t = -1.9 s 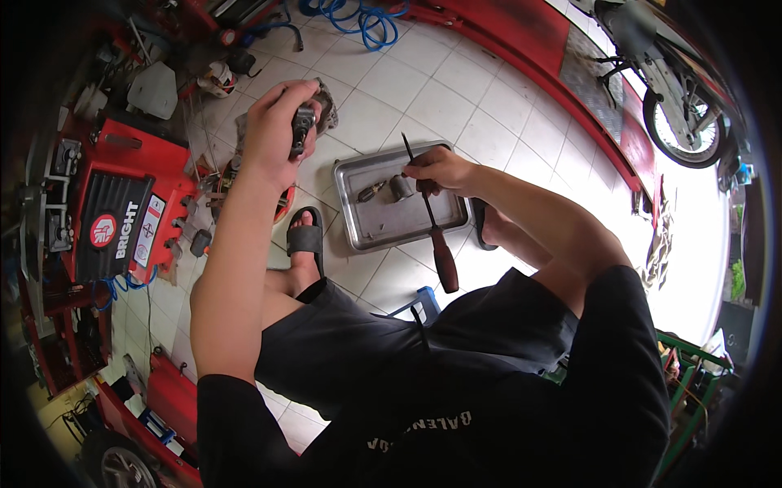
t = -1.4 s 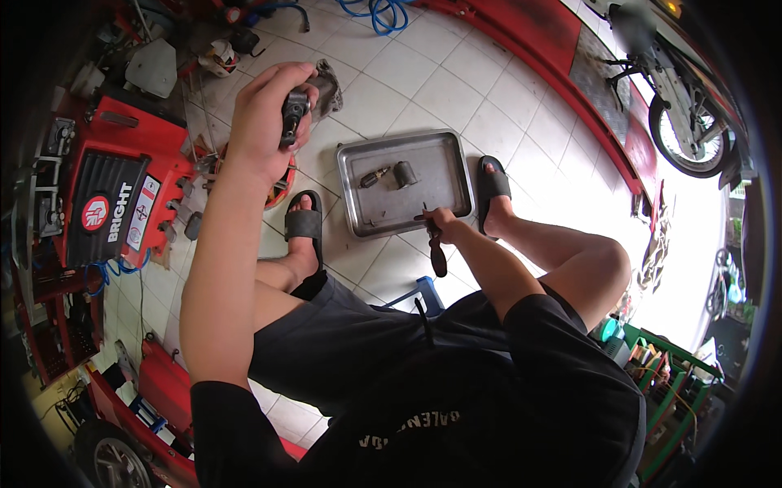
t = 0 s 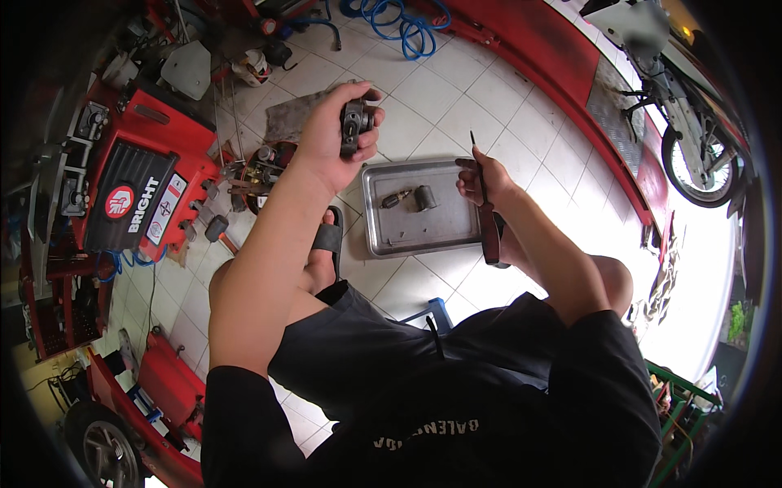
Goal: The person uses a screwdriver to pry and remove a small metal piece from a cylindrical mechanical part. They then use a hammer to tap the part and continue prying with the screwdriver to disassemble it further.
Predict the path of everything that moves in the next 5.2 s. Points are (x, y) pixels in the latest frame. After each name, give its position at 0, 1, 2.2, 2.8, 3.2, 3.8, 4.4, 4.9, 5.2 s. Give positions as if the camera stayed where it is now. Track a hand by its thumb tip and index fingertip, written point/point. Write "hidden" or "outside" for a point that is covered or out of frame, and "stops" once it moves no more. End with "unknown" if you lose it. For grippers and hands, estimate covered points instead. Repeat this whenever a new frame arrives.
long screwdriver with red handle: (484, 201) (476, 134) (423, 225) (430, 223) (422, 214) (423, 293) (429, 299) (431, 298) (422, 299)
dark metal starter motor end cap: (354, 126) (359, 121) (335, 109) (322, 101) (322, 107) (395, 156) (403, 164) (392, 161) (388, 161)
left hand: (363, 86)/(378, 99) (358, 83)/(370, 93) (328, 76)/(332, 82) (343, 86)/(334, 88) (342, 91)/(335, 94) (421, 148)/(414, 142) (426, 156)/(422, 147) (412, 150)/(409, 140) (408, 150)/(407, 140)
right hand: (467, 159)/(456, 172) (478, 141)/(450, 160) (454, 242)/(428, 279) (453, 242)/(435, 272) (443, 244)/(439, 249) (426, 347)/(437, 326) (423, 317)/(416, 305) (436, 317)/(409, 300) (427, 319)/(410, 303)

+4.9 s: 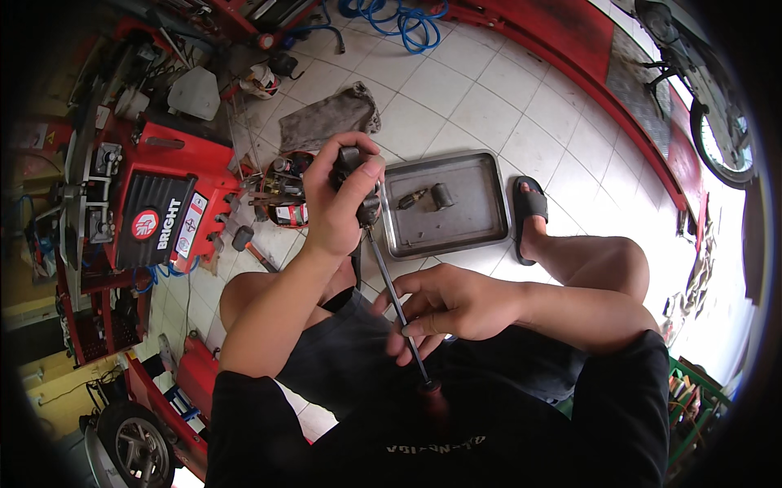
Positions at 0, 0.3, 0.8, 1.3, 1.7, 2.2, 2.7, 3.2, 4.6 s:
long screwdriver with red handle: (402, 317) (397, 317) (399, 314) (401, 315) (403, 312) (438, 236) (442, 225) (465, 174) (476, 239)
dark metal starter motor end cap: (356, 178) (350, 180) (353, 176) (357, 176) (368, 187) (374, 190) (395, 199) (341, 154) (312, 143)
left hand: (373, 165)/(374, 152) (368, 165)/(371, 153) (375, 162)/(373, 145) (376, 163)/(376, 146) (372, 154)/(379, 146) (361, 150)/(369, 156) (383, 163)/(391, 168) (323, 120)/(332, 128) (293, 111)/(310, 117)
right hand: (400, 339)/(384, 317) (398, 339)/(388, 320) (393, 343)/(386, 323) (395, 346)/(400, 332) (392, 341)/(404, 329) (412, 254)/(410, 238) (406, 230)/(414, 206) (430, 164)/(437, 163) (465, 209)/(466, 216)

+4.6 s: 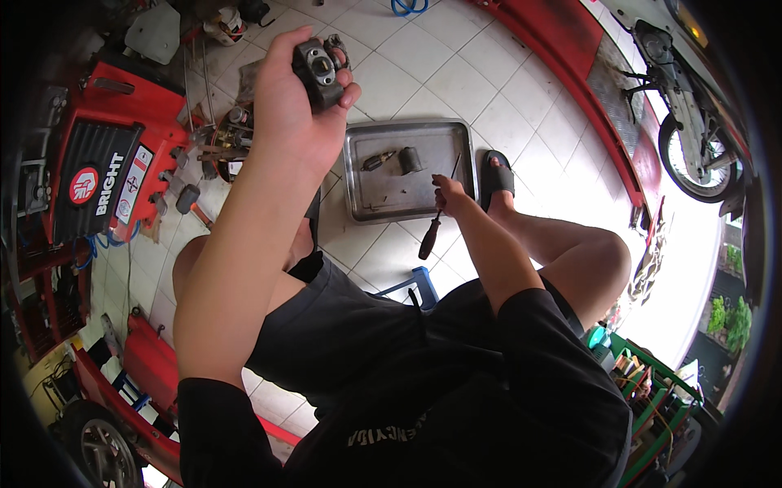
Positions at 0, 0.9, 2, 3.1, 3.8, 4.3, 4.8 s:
long screwdriver with red handle: (441, 207) (518, 63) (429, 164) (434, 186) (436, 188) (443, 188) (457, 184)
dark metal starter motor end cap: (319, 73) (310, 73) (336, 93) (297, 90) (296, 95) (298, 96) (310, 85)
left hand: (306, 30)/(321, 43) (294, 31)/(315, 45) (318, 49)/(357, 54) (256, 59)/(360, 4) (258, 50)/outside (268, 57)/outside (306, 40)/(362, 14)
right hand: (432, 176)/(433, 183) (505, 50)/(484, 59) (444, 213)/(442, 230) (478, 223)/(478, 216) (483, 225)/(481, 216) (487, 224)/(484, 215) (490, 216)/(492, 215)

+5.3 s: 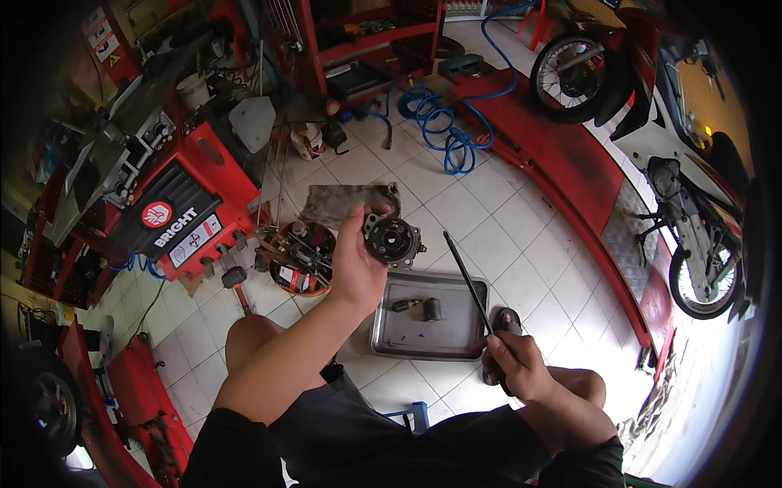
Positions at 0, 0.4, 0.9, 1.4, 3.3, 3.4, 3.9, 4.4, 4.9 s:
long screwdriver with red handle: (480, 310) (480, 309) (467, 315) (465, 319) hidden (460, 314) (461, 308) (460, 309) (454, 317)
dark metal starter motor end cap: (392, 239) (391, 244) (384, 247) (382, 248) (390, 275) (390, 275) (390, 261) stops
left hand: (351, 207)/(379, 206) (348, 218)/(381, 210) (338, 221)/(377, 211) (335, 220)/(371, 211) (354, 240)/(402, 234) (356, 239)/(403, 235) (349, 228)/(387, 223) (354, 231)/(385, 223) (359, 234)/(385, 219)
right hand: (491, 338)/(478, 354) (489, 334)/(473, 353) (477, 342)/(464, 357) (475, 344)/(461, 357) unknown

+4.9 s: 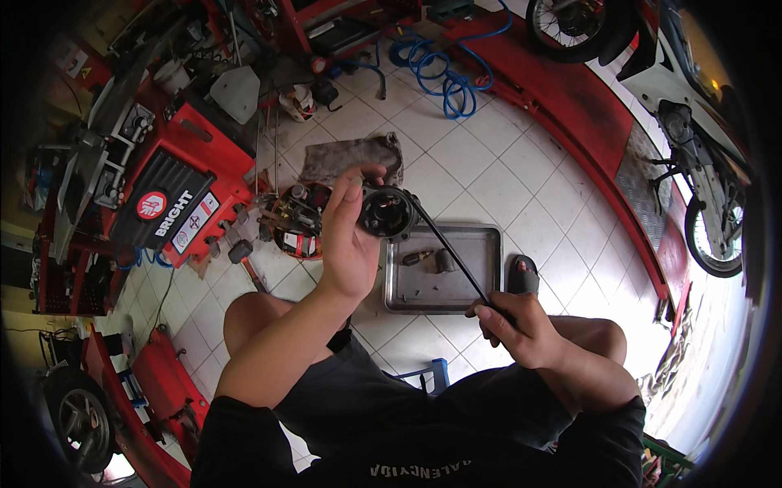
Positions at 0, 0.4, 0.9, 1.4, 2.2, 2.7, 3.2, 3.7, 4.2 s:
long screwdriver with red handle: (464, 271) (466, 272) (465, 270) (469, 271) (522, 229) (482, 258) (501, 286) (471, 287) (468, 272)
dark metal starter motor end cap: (387, 212) (392, 217) (405, 233) (420, 251) (439, 245) (412, 197) (436, 187) (424, 185) (400, 194)
left hand: (345, 187)/(375, 167) (356, 190)/(384, 170) (384, 199)/(401, 180) (417, 217)/(422, 200) (397, 201)/(415, 207) (396, 188)/(410, 182) (380, 177)/(386, 177) (383, 162)/(384, 164) (387, 167)/(387, 168)
right hand: (481, 311)/(485, 327) (478, 316)/(478, 319) (478, 317)/(478, 318) (479, 318)/(479, 317) (500, 258)/(499, 258) (483, 274)/(483, 288) (494, 288)/(501, 292) (469, 297)/(475, 298) (453, 277)/(466, 265)

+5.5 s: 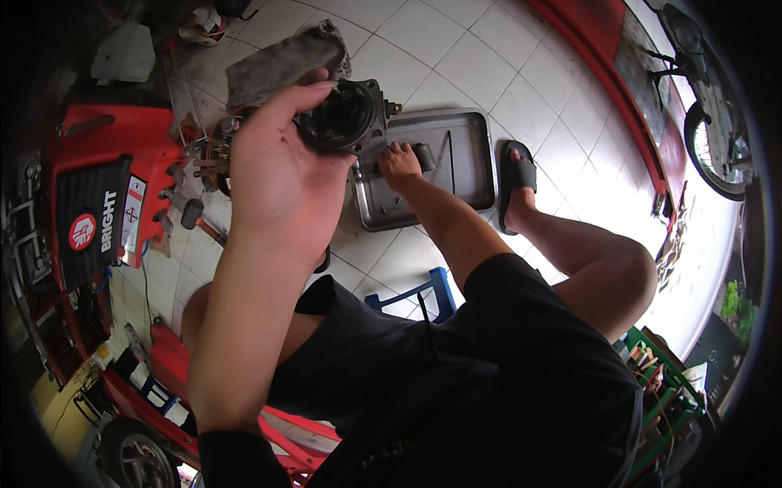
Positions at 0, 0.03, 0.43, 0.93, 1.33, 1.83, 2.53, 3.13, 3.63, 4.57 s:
dark metal starter motor end cap: (342, 116) (345, 116) (379, 127) (434, 162) (378, 189) (390, 181) (401, 181) (401, 181) (401, 181) hidden
motor armature with shaft: (381, 168) (382, 169) (394, 161) (600, 161) (574, 214) (617, 184) (681, 175) (634, 187) (572, 287) (520, 341)
cylindrical metal motor housing: (424, 157) (424, 157) (424, 157) (424, 157) (424, 157) (424, 157) (419, 155) (438, 138) (407, 235) (429, 230)
left hand: (313, 81)/(317, 71) (312, 82)/(316, 71) (355, 87)/(352, 81) (433, 168)/(406, 128) (385, 202)/(367, 179) (390, 191)/(379, 160) (434, 155)/(403, 138) (405, 112)/(428, 113) (364, 196)/(414, 214) (405, 200)/(440, 204)
right hand: (386, 166)/(385, 161) (387, 167)/(386, 162) (393, 174)/(400, 164) (588, 142)/(561, 135) (547, 203)/(518, 198) (578, 213)/(553, 200) (646, 195)/(606, 166) (596, 201)/(581, 180) (523, 263)/(545, 245) (479, 295)/(503, 268)

